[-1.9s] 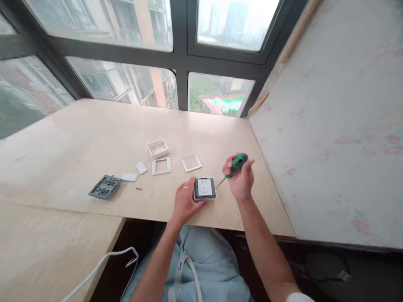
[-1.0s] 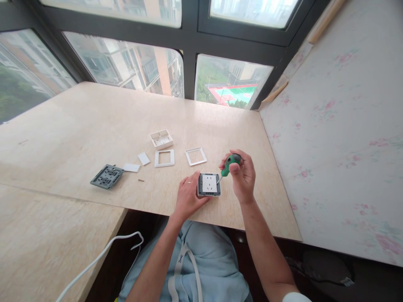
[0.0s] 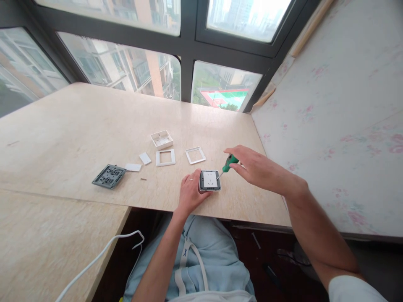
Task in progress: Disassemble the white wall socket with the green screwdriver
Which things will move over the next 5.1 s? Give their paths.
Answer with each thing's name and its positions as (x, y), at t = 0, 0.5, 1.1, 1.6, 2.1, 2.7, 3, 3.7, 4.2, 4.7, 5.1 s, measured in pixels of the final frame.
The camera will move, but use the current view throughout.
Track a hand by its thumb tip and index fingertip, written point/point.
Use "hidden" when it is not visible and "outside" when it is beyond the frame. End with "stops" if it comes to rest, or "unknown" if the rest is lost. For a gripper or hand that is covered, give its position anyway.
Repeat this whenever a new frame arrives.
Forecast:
green screwdriver: (227, 166) (203, 157) (192, 150) (187, 147) (217, 141) (242, 164) (239, 164) (240, 165) (231, 162) stops
left hand: (211, 192)/(202, 170) (213, 193)/(199, 167) (196, 160)/(189, 154) (188, 160)/(186, 157) (201, 168)/(198, 162) (209, 178)/(206, 170) stops
right hand: (231, 164)/(221, 156) (216, 165)/(219, 160) (200, 151)/(200, 148) (181, 151)/(184, 147) (220, 133)/(216, 126) (251, 148)/(249, 159) (245, 150)/(243, 160) (249, 150)/(247, 160) (227, 154)/(230, 154) (227, 151)/(237, 153) (230, 168)/(224, 151)

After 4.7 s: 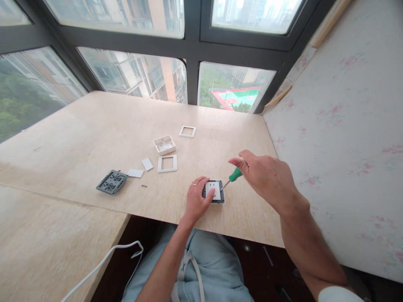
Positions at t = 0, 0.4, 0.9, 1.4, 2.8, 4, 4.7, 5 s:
green screwdriver: (234, 176) (232, 179) (232, 176) (229, 181) (235, 184) (238, 185) (242, 182) (237, 179)
right hand: (229, 162)/(242, 164) (231, 183)/(225, 162) (232, 178)/(230, 163) (229, 184)/(220, 171) (238, 184)/(225, 169) (232, 174)/(242, 166) (239, 173)/(234, 161) (234, 174)/(236, 158)

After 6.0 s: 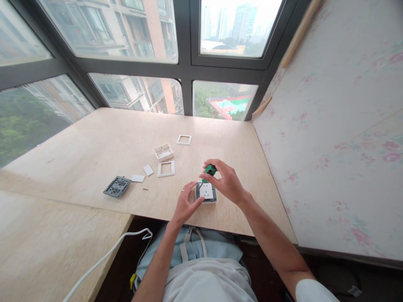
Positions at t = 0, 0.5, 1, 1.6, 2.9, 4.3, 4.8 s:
green screwdriver: (207, 175) (205, 176) (200, 176) (201, 180) (200, 178) (202, 179) (203, 176)
right hand: (201, 176)/(204, 166) (199, 178)/(201, 168) (190, 170)/(200, 170) (189, 168)/(201, 167) (198, 181)/(191, 167) (191, 168)/(205, 162) (195, 178)/(196, 161)

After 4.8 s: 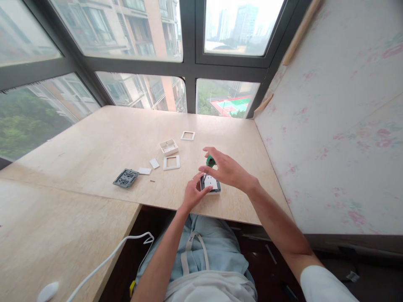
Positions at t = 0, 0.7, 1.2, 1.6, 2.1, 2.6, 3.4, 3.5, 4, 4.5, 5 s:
green screwdriver: (209, 164) (212, 168) (210, 165) (206, 164) (204, 164) (203, 163) (201, 166) (202, 165) (205, 163) (231, 159) (228, 172)
left hand: (211, 186)/(205, 174) (211, 186)/(205, 173) (211, 186)/(205, 173) (211, 186)/(205, 174) (211, 186)/(206, 174) (211, 187)/(206, 174) (216, 193)/(207, 174) stops
right hand: (202, 166)/(203, 151) (208, 156)/(215, 150) (203, 157)/(204, 147) (207, 164)/(198, 146) (205, 163)/(198, 145) (204, 160)/(194, 145) (198, 163)/(198, 158) (198, 162)/(199, 154) (205, 162)/(201, 146) (236, 146)/(237, 138) (226, 158)/(227, 158)

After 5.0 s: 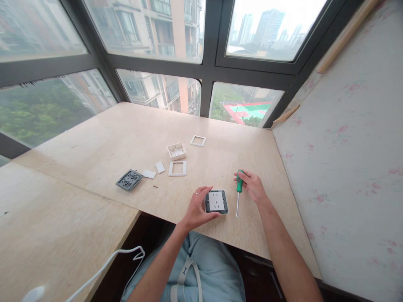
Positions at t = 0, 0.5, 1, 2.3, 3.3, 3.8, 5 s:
green screwdriver: (239, 189) (246, 178) (221, 178) (234, 178) (232, 183) (233, 183) (243, 180)
right hand: (239, 173)/(239, 171) (254, 165)/(253, 161) (227, 171)/(226, 160) (240, 172)/(238, 161) (232, 182)/(239, 163) (226, 186)/(237, 163) (247, 180)/(250, 163)

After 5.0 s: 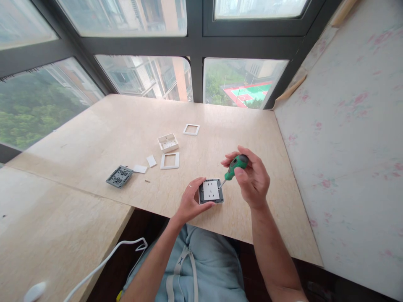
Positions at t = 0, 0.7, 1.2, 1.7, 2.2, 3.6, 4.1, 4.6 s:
green screwdriver: (231, 172) (211, 177) (212, 178) (208, 181) (209, 180) (241, 165) (237, 175) (237, 174)
white wall socket with grey rim and back box: (211, 191) (210, 192) (210, 192) (210, 192) (210, 191) (211, 191) (213, 190) (199, 178)
right hand: (237, 171)/(238, 150) (218, 178)/(217, 161) (218, 179)/(218, 162) (206, 192)/(210, 166) (205, 187)/(210, 161) (250, 147)/(255, 141) (227, 161)/(229, 153) (225, 162)/(226, 154)

